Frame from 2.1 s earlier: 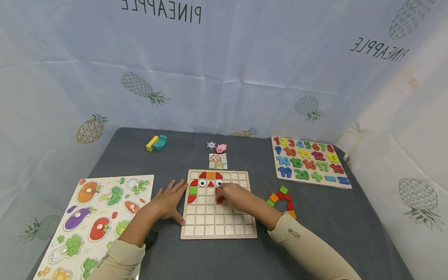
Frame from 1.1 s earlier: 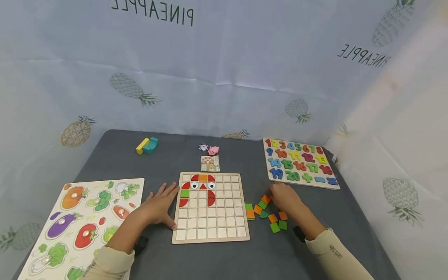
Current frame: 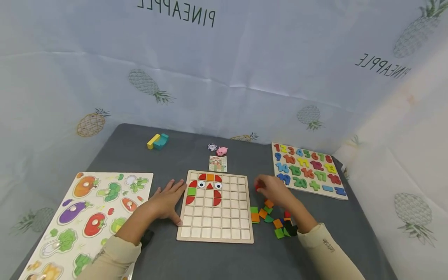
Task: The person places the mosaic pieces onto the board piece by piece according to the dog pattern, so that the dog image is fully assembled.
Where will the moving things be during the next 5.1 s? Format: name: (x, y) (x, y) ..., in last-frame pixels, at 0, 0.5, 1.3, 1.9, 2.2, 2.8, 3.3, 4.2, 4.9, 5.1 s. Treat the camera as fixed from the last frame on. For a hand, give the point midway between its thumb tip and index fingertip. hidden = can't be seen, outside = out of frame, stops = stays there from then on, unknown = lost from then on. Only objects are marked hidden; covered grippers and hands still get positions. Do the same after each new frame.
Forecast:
red quarter-circle tile: (258, 187) (203, 191) stops
red quarter-circle tile: (287, 205) (287, 205) (287, 205) (287, 205) (287, 205) (286, 204) (233, 195) (201, 200) stops
right hand: (255, 191) (201, 192) (200, 195) (245, 194) (282, 207) (284, 208) (230, 196) (198, 202) (199, 202) (208, 199)

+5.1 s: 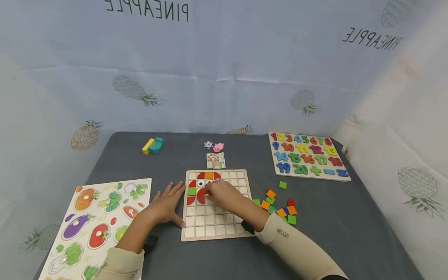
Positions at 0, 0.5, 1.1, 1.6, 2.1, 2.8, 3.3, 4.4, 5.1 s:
orange square tile: (271, 194) (270, 197) (241, 192) (209, 198) stops
green square tile: (283, 184) (283, 184) (283, 184) (283, 184) (283, 184) (281, 184) (226, 201) (209, 209) (209, 209)
right hand: (207, 198) (267, 193) (240, 192) (207, 198) (211, 202) (281, 188) (227, 200) (236, 203) (251, 202)

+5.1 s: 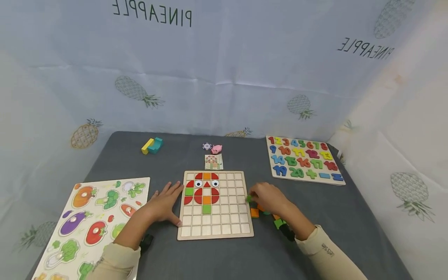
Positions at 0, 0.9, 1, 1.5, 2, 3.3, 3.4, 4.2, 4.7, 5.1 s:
green square tile: (250, 198) (206, 218) stops
green square tile: (266, 200) (266, 200) (266, 200) (266, 201) (265, 201) (206, 230) stops
right hand: (247, 203) (205, 220) (206, 221) (251, 204) (264, 205) (205, 236) (205, 235) (209, 229) (254, 202) (253, 213)

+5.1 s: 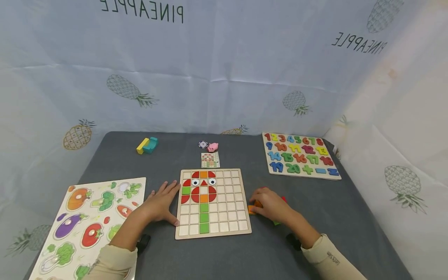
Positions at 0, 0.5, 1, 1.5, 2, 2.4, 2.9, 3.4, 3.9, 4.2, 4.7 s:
orange square tile: (252, 209) (254, 205) (222, 203) (213, 207) stops
orange square tile: (258, 203) (258, 203) (258, 203) (258, 203) (258, 203) (259, 203) (256, 203) (232, 206) (214, 216) stops
right hand: (250, 210) (251, 209) (222, 204) (212, 208) (231, 205) (259, 207) (255, 208) (232, 207) (211, 217) (213, 220) (274, 208)

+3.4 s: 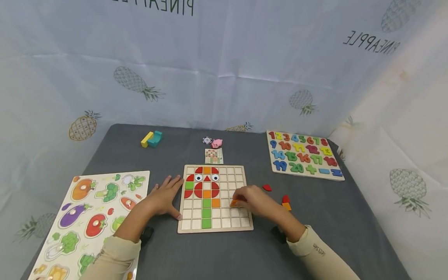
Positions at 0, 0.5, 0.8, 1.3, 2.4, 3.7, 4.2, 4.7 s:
orange square tile: (235, 203) (216, 212) stops
orange square tile: (286, 207) (286, 207) (286, 207) (286, 207) (229, 200) (225, 202) stops
orange square tile: (277, 209) (277, 209) (277, 209) (277, 209) (277, 209) (275, 208) (275, 203) (228, 211)
right hand: (235, 204) (214, 213) (215, 217) (277, 207) (227, 203) (274, 213) (271, 207) (228, 212)

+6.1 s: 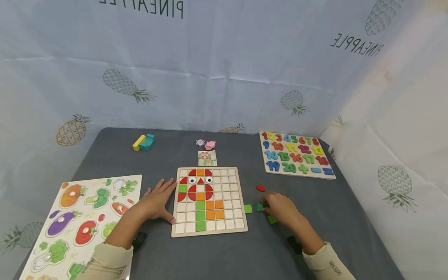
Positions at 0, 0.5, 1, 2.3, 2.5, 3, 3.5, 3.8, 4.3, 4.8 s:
teal quarter-circle tile: (260, 207) (255, 213) (251, 216) (228, 205) stops
green square tile: (248, 208) (248, 208) (248, 208) (248, 208) (248, 208) (248, 208) (248, 208) (251, 202) (229, 212) (229, 213)
right hand: (263, 211) (255, 214) (253, 219) (226, 206) (226, 207) (241, 205) (251, 210) (246, 210) (228, 219) (264, 222)

